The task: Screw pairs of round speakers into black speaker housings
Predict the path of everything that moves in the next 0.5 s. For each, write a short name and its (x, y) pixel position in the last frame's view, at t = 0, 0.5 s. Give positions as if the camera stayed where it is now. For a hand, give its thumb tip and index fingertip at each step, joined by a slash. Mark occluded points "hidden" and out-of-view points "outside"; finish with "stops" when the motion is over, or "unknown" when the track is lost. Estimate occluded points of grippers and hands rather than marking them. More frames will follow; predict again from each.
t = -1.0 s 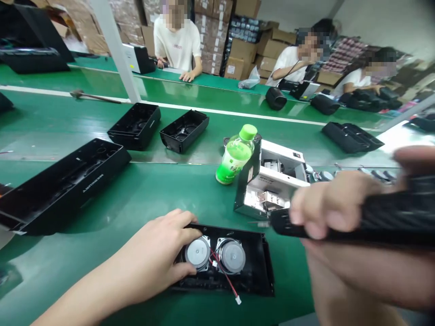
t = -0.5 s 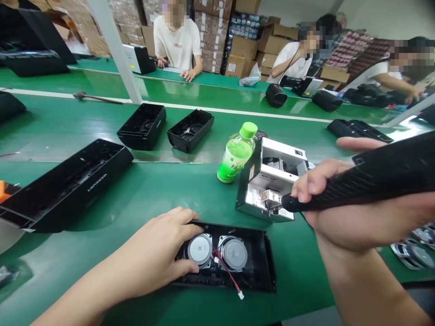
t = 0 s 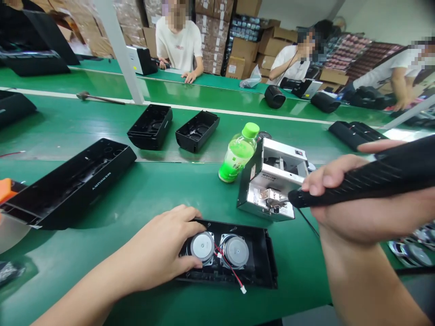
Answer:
black electric screwdriver: (374, 177) (366, 170)
right hand: outside/(362, 154) outside/(339, 145)

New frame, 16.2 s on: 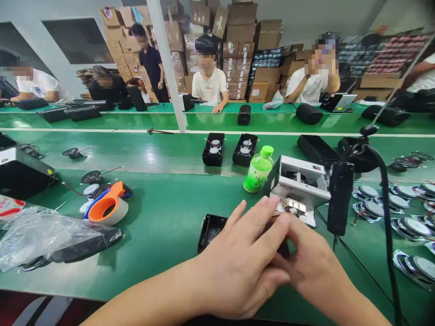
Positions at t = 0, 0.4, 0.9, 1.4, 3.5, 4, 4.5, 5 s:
round speaker with red wire: (283, 246) (261, 244) (253, 242) (253, 243) hidden hidden (254, 248) (254, 246)
round speaker with red wire: (92, 177) (92, 177) (92, 177) (92, 177) (121, 141) (167, 232) (163, 259) (209, 244)
left hand: (278, 269)/(290, 214) (213, 278)/(223, 202) (217, 272)/(225, 206) (217, 271)/(224, 207) (130, 127)/(126, 126) (180, 230)/(168, 220) (162, 265)/(170, 247) (213, 247)/(223, 226)
right hand: (266, 239)/(264, 222) (271, 249)/(259, 238) (262, 248)/(250, 237) (267, 250)/(247, 238) unknown

